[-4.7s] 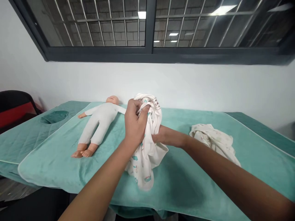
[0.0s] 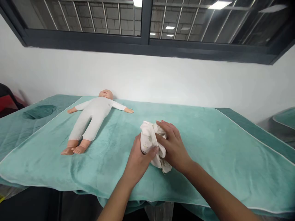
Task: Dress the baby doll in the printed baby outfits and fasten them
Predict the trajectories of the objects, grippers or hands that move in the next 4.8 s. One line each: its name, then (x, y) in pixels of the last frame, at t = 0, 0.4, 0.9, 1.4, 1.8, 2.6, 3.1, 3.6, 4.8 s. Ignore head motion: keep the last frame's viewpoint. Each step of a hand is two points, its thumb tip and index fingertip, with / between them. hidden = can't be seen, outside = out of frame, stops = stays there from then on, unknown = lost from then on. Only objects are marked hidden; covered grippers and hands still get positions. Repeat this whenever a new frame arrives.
cream printed wrap top: (152, 142) (153, 144) (151, 146) (142, 144) (139, 148) (137, 147) (143, 129) (140, 132) (149, 135)
cream printed baby pants: (160, 157) (162, 161) (161, 155) (245, 140) (219, 145) stops
left hand: (155, 145)/(149, 132) (157, 149)/(151, 135) (136, 141)/(139, 143) (122, 134)/(123, 133) (117, 140)/(116, 136) (126, 130)/(129, 123) (116, 115)/(126, 102) (104, 122)/(116, 112) (144, 126)/(144, 124)
right hand: (159, 143)/(151, 132) (156, 147)/(147, 138) (169, 152)/(158, 146) (260, 135)/(249, 128) (195, 142)/(193, 133) (135, 118)/(130, 117) (163, 122)/(155, 118) (177, 117)/(168, 118) (153, 127)/(154, 122)

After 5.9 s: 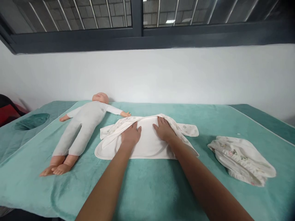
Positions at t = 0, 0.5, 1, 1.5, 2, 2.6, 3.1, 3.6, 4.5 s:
left hand: (140, 126)/(136, 121) (140, 126)/(137, 121) (106, 128)/(107, 124) (104, 123)/(106, 118) (119, 125)/(123, 124) (130, 143)/(128, 148) (126, 132)/(127, 137) (123, 132)/(124, 138) (124, 132)/(125, 135)
right hand: (155, 124)/(159, 117) (155, 124)/(159, 119) (135, 129)/(140, 122) (129, 129)/(133, 123) (127, 132)/(128, 130) (130, 127)/(129, 125) (122, 174)/(120, 151) (180, 156)/(173, 155) (176, 138)/(170, 131)

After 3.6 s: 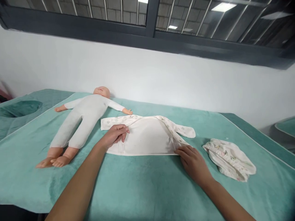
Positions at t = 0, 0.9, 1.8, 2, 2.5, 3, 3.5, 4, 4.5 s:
left hand: (128, 129)/(128, 134) (129, 128)/(130, 132) (129, 128)/(130, 131) (129, 127)/(130, 131) (129, 128)/(130, 131) (130, 128)/(130, 131) (130, 127)/(130, 131) (154, 139)/(158, 139) (171, 139)/(172, 136)
right hand: (181, 155)/(174, 153) (177, 138)/(171, 131) (173, 130)/(168, 130) (175, 124)/(173, 125) (184, 129)/(185, 129) (191, 122)/(193, 125) (187, 121)/(189, 120) (181, 137)/(185, 143) (182, 137)/(183, 140)

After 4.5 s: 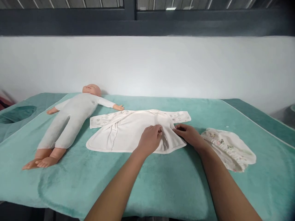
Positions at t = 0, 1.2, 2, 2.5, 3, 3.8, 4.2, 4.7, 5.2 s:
left hand: (160, 132)/(162, 129) (167, 141)/(168, 141) (174, 158)/(173, 162) (129, 122)/(130, 115) (120, 111)/(120, 113) (117, 110)/(118, 111) (126, 116)/(131, 115) (133, 121)/(131, 112) (128, 110)/(127, 113)
right hand: (172, 129)/(175, 132) (172, 133)/(164, 128) (151, 120)/(155, 112) (148, 119)/(147, 112) (146, 119)/(148, 111) (145, 118)/(148, 111) (144, 119)/(143, 113) (139, 123)/(140, 115) (148, 114)/(147, 111)

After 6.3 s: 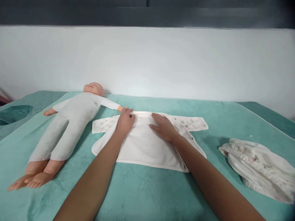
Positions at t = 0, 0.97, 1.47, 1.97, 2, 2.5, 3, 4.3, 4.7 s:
baby doll with white cloth body: (77, 110) (77, 110) (80, 109) (69, 106) (72, 105) (110, 107) (150, 128) (148, 127) (145, 126)
cream printed wrap top: (146, 140) (156, 140) (156, 140) (156, 140) (156, 140) (156, 140) (156, 140) (153, 141) (148, 140)
left hand: (134, 115)/(136, 111) (64, 112)/(65, 110) (55, 109)/(72, 112) (52, 110)/(61, 108) (50, 110)/(59, 107) (89, 114)/(97, 105) (139, 136)/(138, 125) (126, 127)/(131, 132) (115, 117)/(119, 118)
right hand: (151, 125)/(151, 116) (103, 107)/(109, 99) (88, 91)/(97, 94) unknown

